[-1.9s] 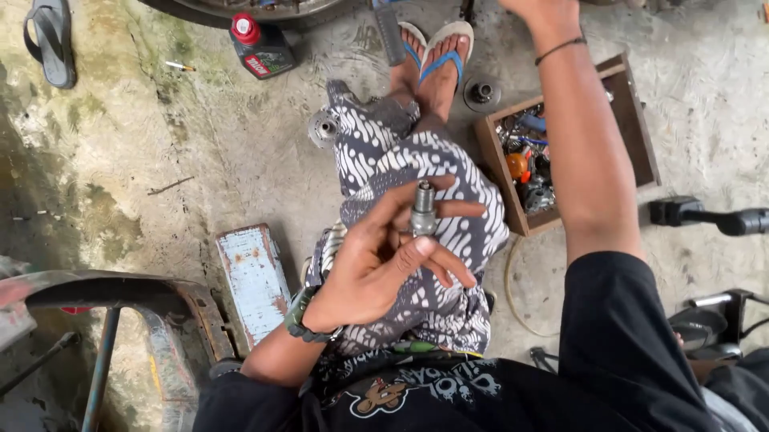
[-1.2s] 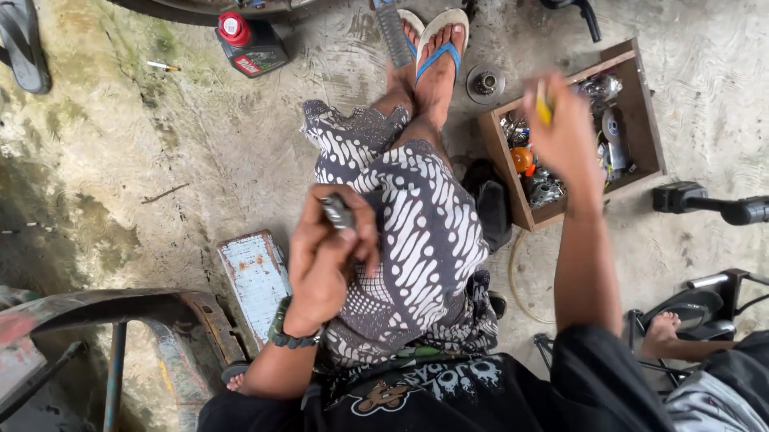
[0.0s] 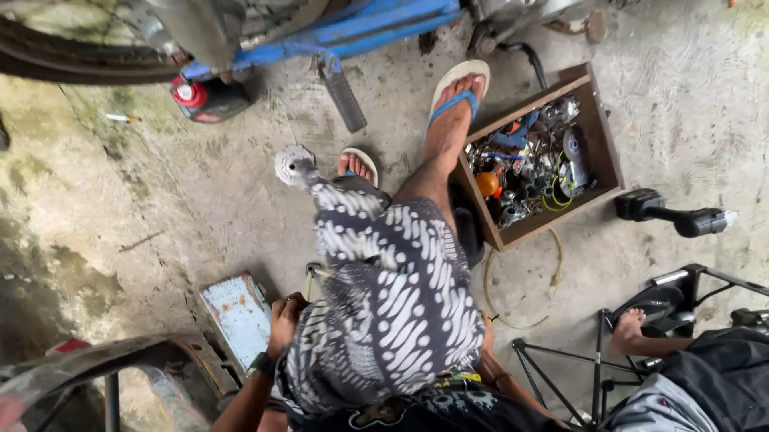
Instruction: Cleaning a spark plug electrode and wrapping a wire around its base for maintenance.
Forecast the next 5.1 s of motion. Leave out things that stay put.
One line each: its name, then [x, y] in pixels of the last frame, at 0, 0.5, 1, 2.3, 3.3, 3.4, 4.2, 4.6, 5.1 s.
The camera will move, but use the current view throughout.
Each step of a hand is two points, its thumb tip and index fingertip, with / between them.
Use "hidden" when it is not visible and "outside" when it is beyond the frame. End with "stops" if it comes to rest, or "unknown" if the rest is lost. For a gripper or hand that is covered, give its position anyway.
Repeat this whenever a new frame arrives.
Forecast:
spark plug: hidden hidden [362, 416] hidden [418, 416] outside [432, 373] [429, 326] [417, 322]
yellow utility knife: hidden hidden [501, 297] [462, 398] [437, 403] [421, 400] [526, 374] [499, 372] [478, 368]
left hand: [316, 308]/[311, 315] [297, 269]/[312, 279] [370, 395]/[365, 387] [421, 401]/[413, 383] [415, 420]/[441, 407] outside/[448, 420] [444, 400]/[445, 335] [431, 343]/[443, 300] [419, 346]/[426, 303]
right hand: [476, 305]/[469, 308] [481, 270]/[478, 278] [493, 285]/[487, 301] [447, 408]/[450, 388] [424, 414]/[418, 397] [410, 409]/[401, 396] [513, 388]/[497, 340] [522, 401]/[479, 330] [453, 395]/[454, 335]

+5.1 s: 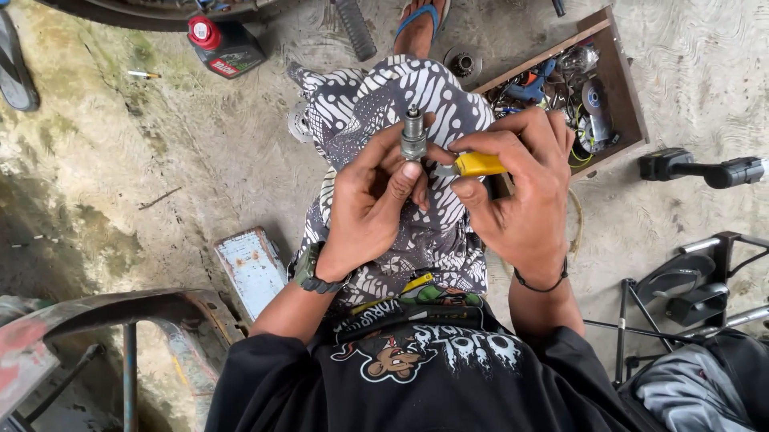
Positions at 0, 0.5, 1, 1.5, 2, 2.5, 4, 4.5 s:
spark plug: [413, 138] [403, 134] [396, 141] [395, 149] [400, 159] [403, 171] [466, 269] [461, 298]
yellow utility knife: [478, 163] [447, 148] [430, 149] [423, 158] [428, 169] [429, 184] [489, 309] [491, 320]
left hand: [415, 165]/[422, 117] [403, 162]/[408, 121] [393, 161]/[400, 119] [389, 164]/[404, 125] [390, 173]/[410, 134] [397, 191]/[412, 148] [437, 265]/[445, 259] [445, 320]/[448, 250]
right hand: [450, 181]/[452, 144] [417, 155]/[428, 136] [409, 162]/[409, 135] [396, 172]/[408, 141] [411, 182]/[411, 148] [402, 201]/[415, 164] [465, 332]/[464, 263] [472, 347]/[454, 272]

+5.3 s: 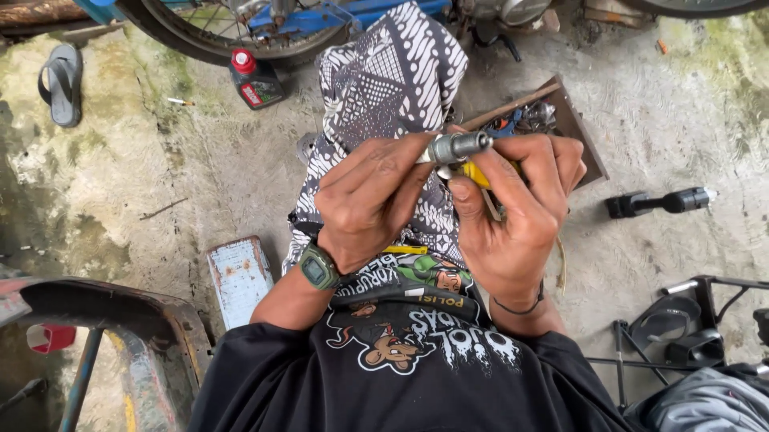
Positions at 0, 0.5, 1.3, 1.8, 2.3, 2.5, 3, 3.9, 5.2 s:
spark plug: [454, 148] [445, 117] [447, 142] [443, 188] [451, 308] [451, 357] outside outside outside
yellow utility knife: [476, 174] [470, 128] [475, 155] [490, 206] [504, 352] [508, 418] outside outside outside
left hand: [428, 158]/[429, 142] [437, 137]/[444, 103] [421, 143]/[434, 124] [429, 198]/[446, 189] [429, 312]/[446, 286] [422, 359]/[439, 332] outside outside outside
right hand: [460, 184]/[457, 135] [465, 136]/[448, 108] [451, 165]/[439, 110] [467, 230]/[444, 155] [462, 379]/[455, 289] outside/[456, 338] outside outside outside

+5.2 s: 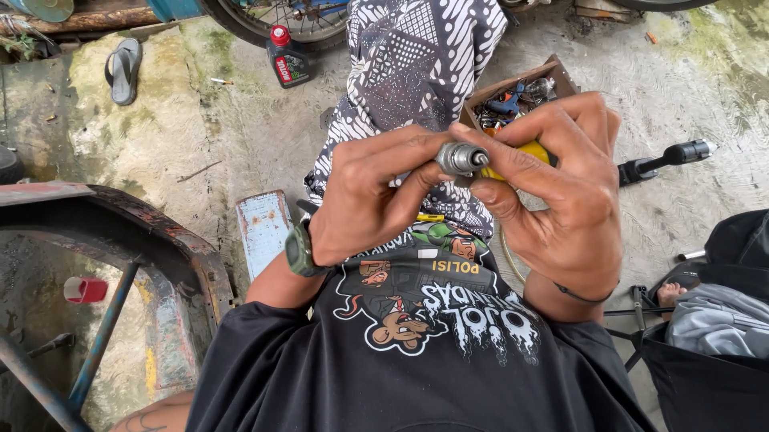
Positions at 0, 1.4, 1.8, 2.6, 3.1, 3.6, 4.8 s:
spark plug: [460, 158] [469, 175] [466, 182] [451, 135] [459, 49] outside outside
yellow utility knife: [507, 163] [509, 175] [505, 181] [492, 149] [507, 55] outside [474, 4]
left hand: [448, 170]/[461, 150] [456, 192]/[455, 194] [439, 180]/[445, 163] [451, 167]/[439, 147] [452, 78]/[446, 54] [462, 24]/outside outside
right hand: [476, 184]/[461, 124] [467, 205]/[450, 145] [467, 201]/[455, 141] [483, 168]/[467, 116] [463, 58]/[479, 50] outside outside

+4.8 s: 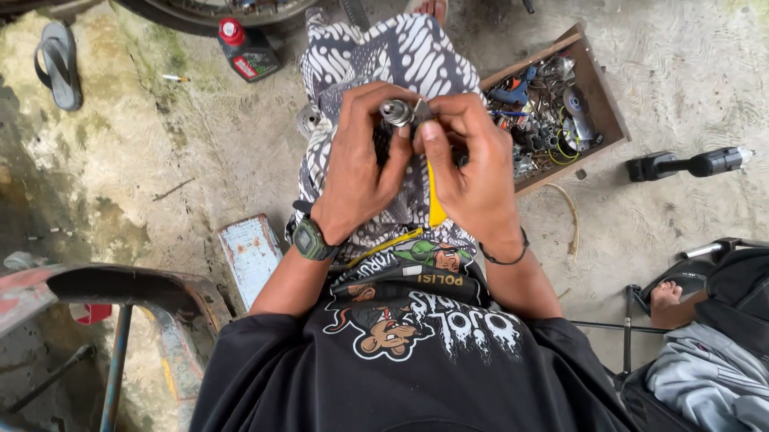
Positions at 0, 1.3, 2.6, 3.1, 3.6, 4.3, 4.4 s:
spark plug: [398, 113] [358, 71] [355, 64] stops
yellow utility knife: [434, 180] [415, 117] [407, 107] [401, 103] [403, 105] [403, 104] [400, 109]
left hand: [406, 127]/[406, 99] [341, 52]/[366, 72] [333, 41]/[369, 71] stops
right hand: [429, 122]/[426, 116] [388, 104]/[400, 102] [386, 87]/[395, 94] [377, 83]/[391, 95] [377, 85]/[390, 95] stops

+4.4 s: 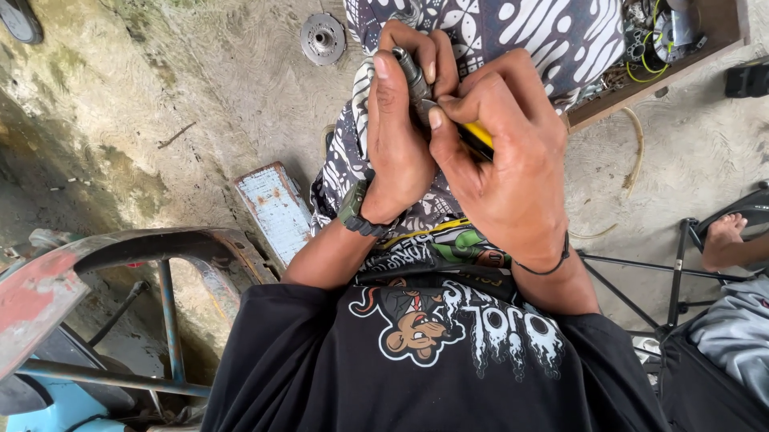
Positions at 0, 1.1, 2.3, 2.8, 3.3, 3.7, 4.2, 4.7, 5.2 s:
spark plug: [415, 83] [411, 90] [428, 98] [431, 105] [432, 102] [432, 99] [432, 102] [424, 95] [404, 99]
yellow utility knife: [476, 134] [476, 133] [483, 140] [484, 138] [483, 142] [484, 139] [485, 138] [524, 142] [495, 149]
left hand: [387, 62]/[429, 81] [380, 73]/[421, 81] [408, 90]/[434, 92] [415, 98]/[438, 93] [417, 94]/[434, 96] [418, 98]/[434, 96] [416, 96]/[437, 94] [398, 88]/[429, 87] [396, 111]/[414, 93]
right hand: [441, 101]/[460, 117] [444, 102]/[465, 119] [448, 122]/[471, 134] [458, 117]/[478, 126] [447, 126]/[471, 136] [447, 124]/[472, 135] [452, 115]/[478, 129] [490, 125]/[504, 126] [470, 153]/[463, 128]

